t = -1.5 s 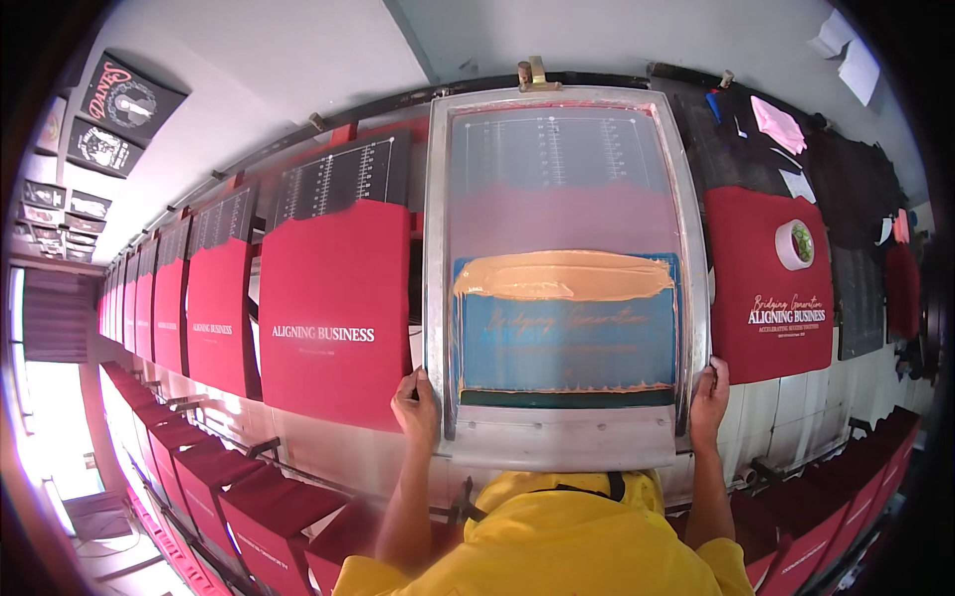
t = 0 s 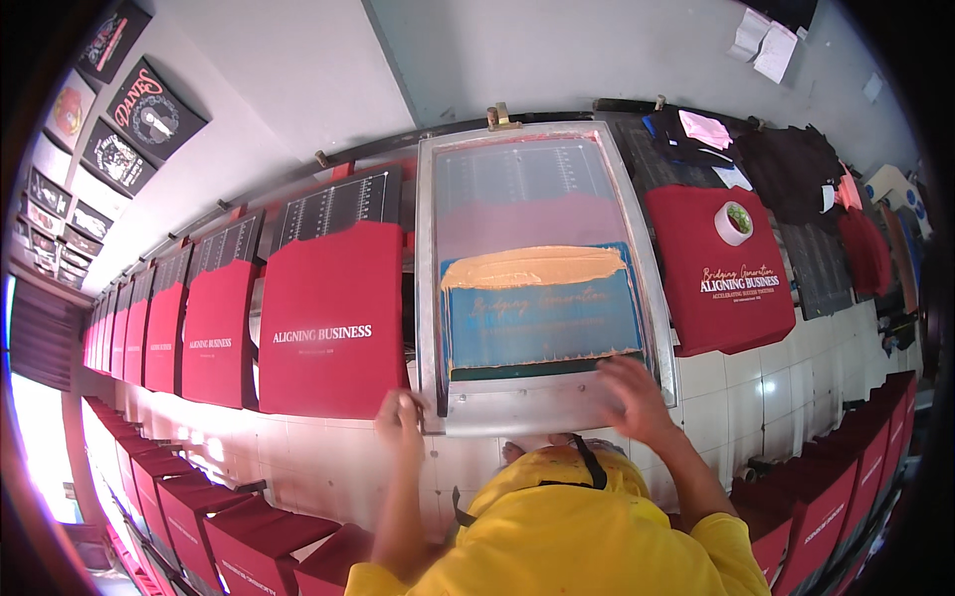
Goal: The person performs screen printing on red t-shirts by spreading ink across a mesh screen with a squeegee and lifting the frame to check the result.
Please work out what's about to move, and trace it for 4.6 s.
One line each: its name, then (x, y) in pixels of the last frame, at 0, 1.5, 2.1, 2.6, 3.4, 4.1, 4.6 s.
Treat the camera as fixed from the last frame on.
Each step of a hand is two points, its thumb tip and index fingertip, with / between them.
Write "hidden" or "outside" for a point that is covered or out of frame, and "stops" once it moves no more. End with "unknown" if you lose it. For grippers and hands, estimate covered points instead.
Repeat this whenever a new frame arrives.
metal-handled squeegee: (545, 401) (534, 290) (536, 279) (547, 348) (548, 381) (550, 387) (550, 389)
left hand: (409, 399)/(421, 398) (543, 428)/(545, 449) (541, 425)/(545, 446) (541, 426)/(545, 448) (538, 424)/(545, 443) (464, 421)/(467, 389) (457, 412)/(465, 387)
right hand: (607, 398)/(603, 373) (562, 308)/(559, 290) (562, 288)/(564, 271) (579, 355)/(577, 339) (579, 391)/(574, 375) (584, 392)/(575, 376) (638, 387)/(628, 370)

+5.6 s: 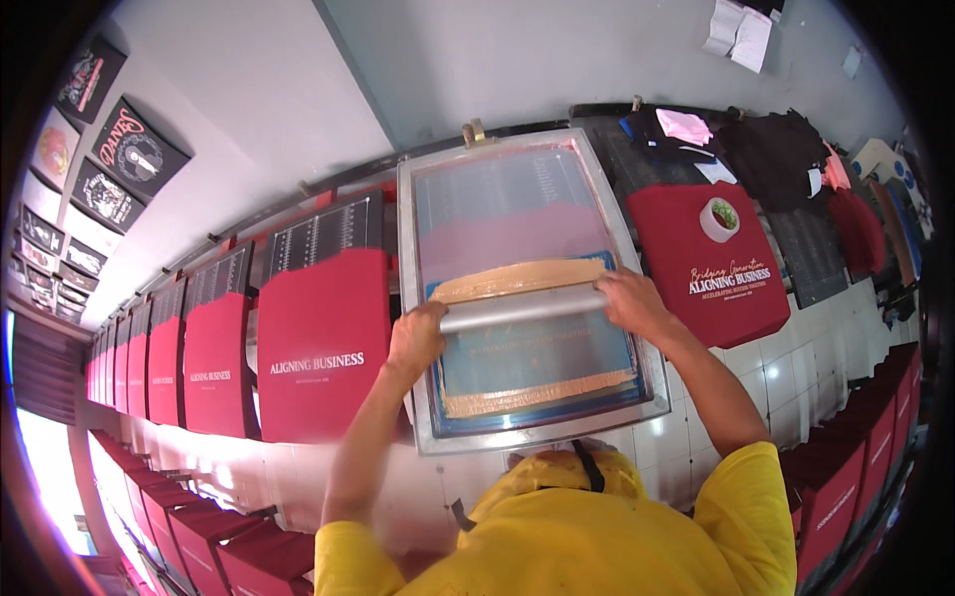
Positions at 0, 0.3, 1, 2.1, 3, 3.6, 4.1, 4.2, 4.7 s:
aluminium screen printing frame: (522, 280) (522, 280) (522, 280) (522, 280) (504, 282) (348, 324) (338, 315) stops
metal-handled squeegee: (525, 310) (541, 397) (524, 311) (542, 417) (528, 432) (360, 445) (345, 429) stops
left hand: (434, 336)/(444, 315) (445, 419)/(457, 391) (433, 332)/(444, 314) (469, 448)/(457, 413) (391, 406)/(399, 407) (273, 415)/(278, 414) (265, 400)/(271, 401) stops
right hand: (614, 309)/(606, 295) (630, 385)/(620, 366) (610, 302)/(603, 293) (622, 413)/(629, 380) (665, 355)/(662, 358) (475, 398)/(478, 404) (448, 382)/(452, 385) stops

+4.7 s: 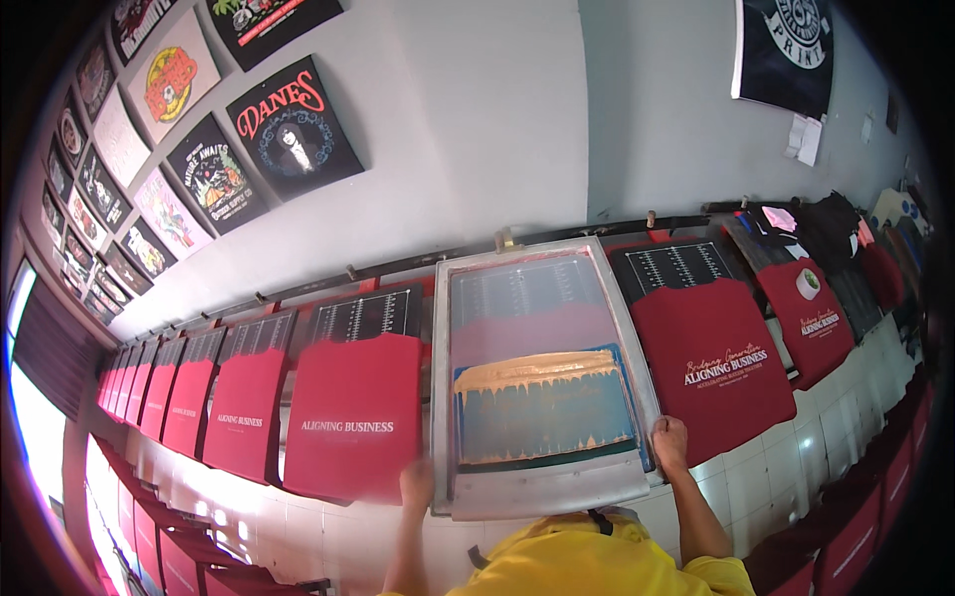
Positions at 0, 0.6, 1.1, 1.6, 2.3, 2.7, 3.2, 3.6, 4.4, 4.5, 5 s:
metal-handled squeegee: (551, 486) (546, 481) (545, 479) (544, 401) (550, 412) (554, 466) (553, 470) (550, 485) (542, 408) (547, 437) (546, 443)
left hand: (429, 462)/(429, 464) (455, 490)/(460, 493) (554, 524)/(563, 520) (549, 508)/(563, 520) (550, 506)/(555, 520) (541, 513)/(545, 510) (472, 487)/(480, 475) (467, 497)/(479, 476) (459, 425)/(469, 409) (462, 453)/(473, 436) (463, 463)/(475, 441)
right hand: (662, 420)/(656, 424) (607, 467)/(612, 444) (573, 486)/(570, 473) (570, 410)/(564, 401) (578, 420)/(575, 408) (580, 478)/(578, 458) (629, 464)/(621, 449) (629, 480)/(624, 466) (622, 405)/(616, 394) (628, 437)/(621, 421) (622, 438)/(618, 426)

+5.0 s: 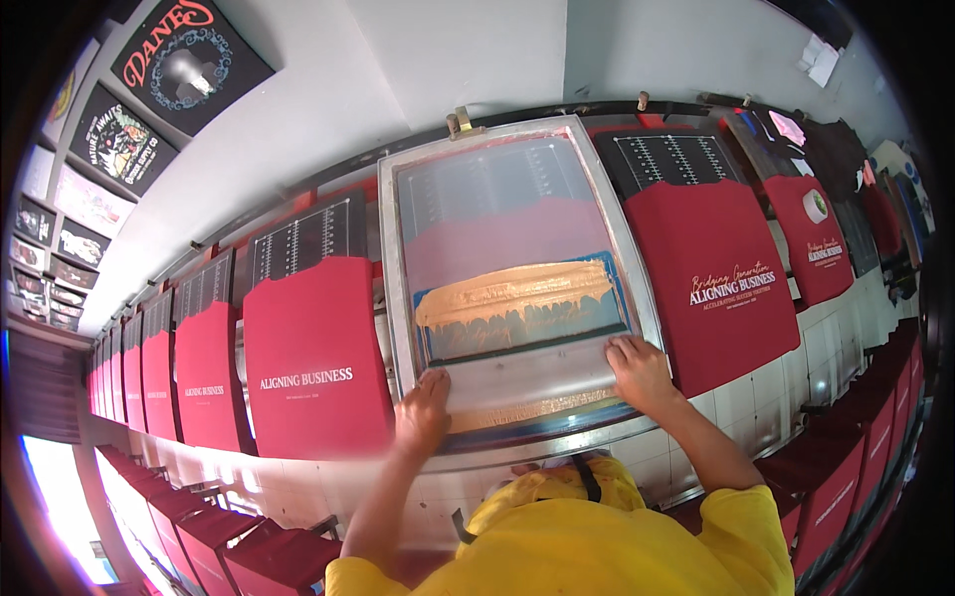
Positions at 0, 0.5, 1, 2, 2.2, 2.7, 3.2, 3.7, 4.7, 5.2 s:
aluminium screen printing frame: (515, 282) (515, 282) (515, 282) (511, 281) (513, 283) (422, 309) (321, 330) (318, 324) (309, 330) (309, 330)
metal-handled squeegee: (530, 375) (518, 325) (540, 413) (534, 411) (536, 413) (451, 449) (347, 446) (342, 437) (320, 445) (306, 393)
left hand: (435, 405)/(446, 379) (420, 354)/(430, 329) (445, 452)/(452, 425) (389, 400)/(397, 406) (392, 404)/(400, 406) (323, 425)/(332, 426) (259, 419)/(266, 423) (257, 411)/(265, 416) (303, 481)/(319, 486) (336, 462)/(354, 470)
right hand: (618, 366)/(613, 352) (612, 313)/(609, 304) (604, 430)/(614, 401) (657, 340)/(652, 341) (660, 341)/(653, 346) (593, 378)/(590, 390) (451, 391)/(456, 396) (443, 387)/(447, 393) (352, 470)/(329, 444) (331, 408)/(321, 395)

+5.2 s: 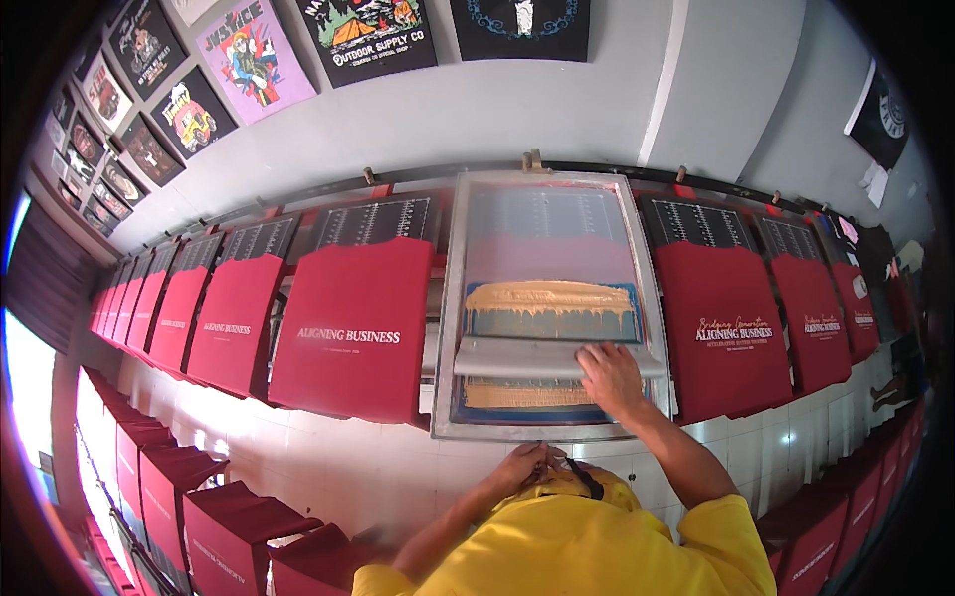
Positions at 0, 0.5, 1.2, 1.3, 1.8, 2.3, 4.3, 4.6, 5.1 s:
metal-handled squeegee: (555, 359) (553, 317) (556, 395) (557, 395) (555, 392) (550, 404) (552, 415) (553, 421) (553, 427)
left hand: (546, 445)/(561, 455) (542, 452)/(551, 464) (540, 449)/(545, 457) (521, 439)/(525, 432) (469, 397)/(480, 387) (466, 402)/(479, 386) (470, 418)/(481, 402) (479, 437)/(485, 405) (435, 386)/(431, 385)
right hand: (586, 376)/(583, 360) (578, 327)/(582, 315) (585, 412)/(585, 395) (585, 410)/(585, 393) (634, 404)/(630, 390) (625, 406)/(624, 393) (628, 423)/(626, 404) (611, 442)/(625, 408) (671, 370)/(670, 368)

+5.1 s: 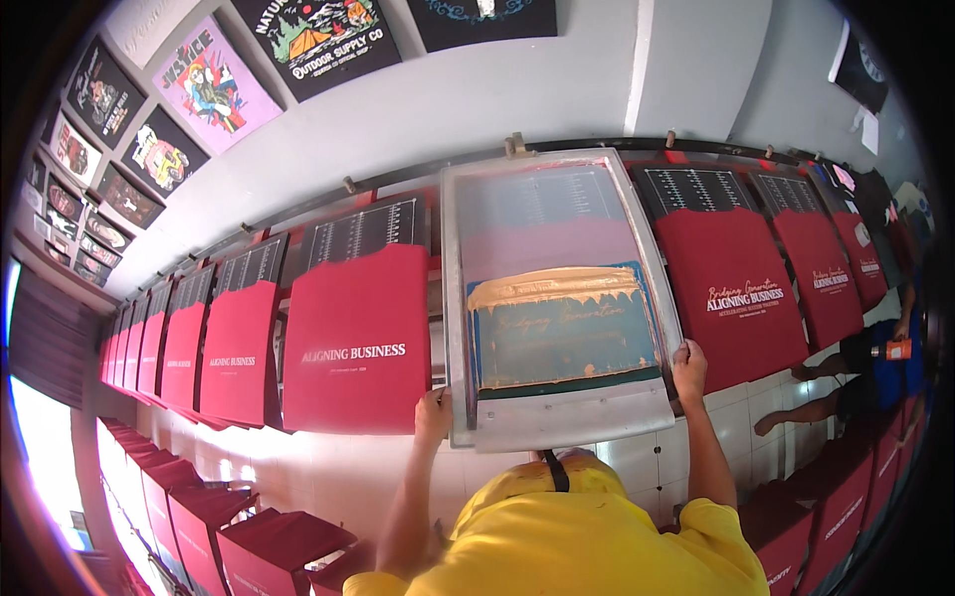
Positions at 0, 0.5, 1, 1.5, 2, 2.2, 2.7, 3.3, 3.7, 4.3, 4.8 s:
aluminium screen printing frame: (555, 288) (549, 286) (429, 306) (366, 314) (366, 311) (368, 310) (357, 312) stops
metal-handled squeegee: (573, 416) (576, 417) (448, 439) (378, 427) (375, 424) (376, 425) (364, 425) (357, 417) (364, 336) (357, 348) (347, 405)
left hand: (447, 390)/(443, 389) (446, 389)/(446, 392) (333, 403)/(339, 406) (290, 393)/(295, 399) (288, 390)/(295, 397) (289, 391)/(296, 395) (283, 396)/(288, 394) (366, 449)/(387, 454) (370, 445)/(378, 458) (363, 444)/(368, 459) (305, 422)/(302, 398)
right hand: (685, 343)/(683, 340) (687, 343)/(685, 357) (590, 377)/(591, 386) (493, 373)/(498, 385) (493, 372)/(496, 381) (490, 373)/(494, 381) (456, 382)/(468, 369) (384, 428)/(374, 411) (390, 353)/(377, 334) (376, 358)/(383, 346) (387, 417)/(377, 397)

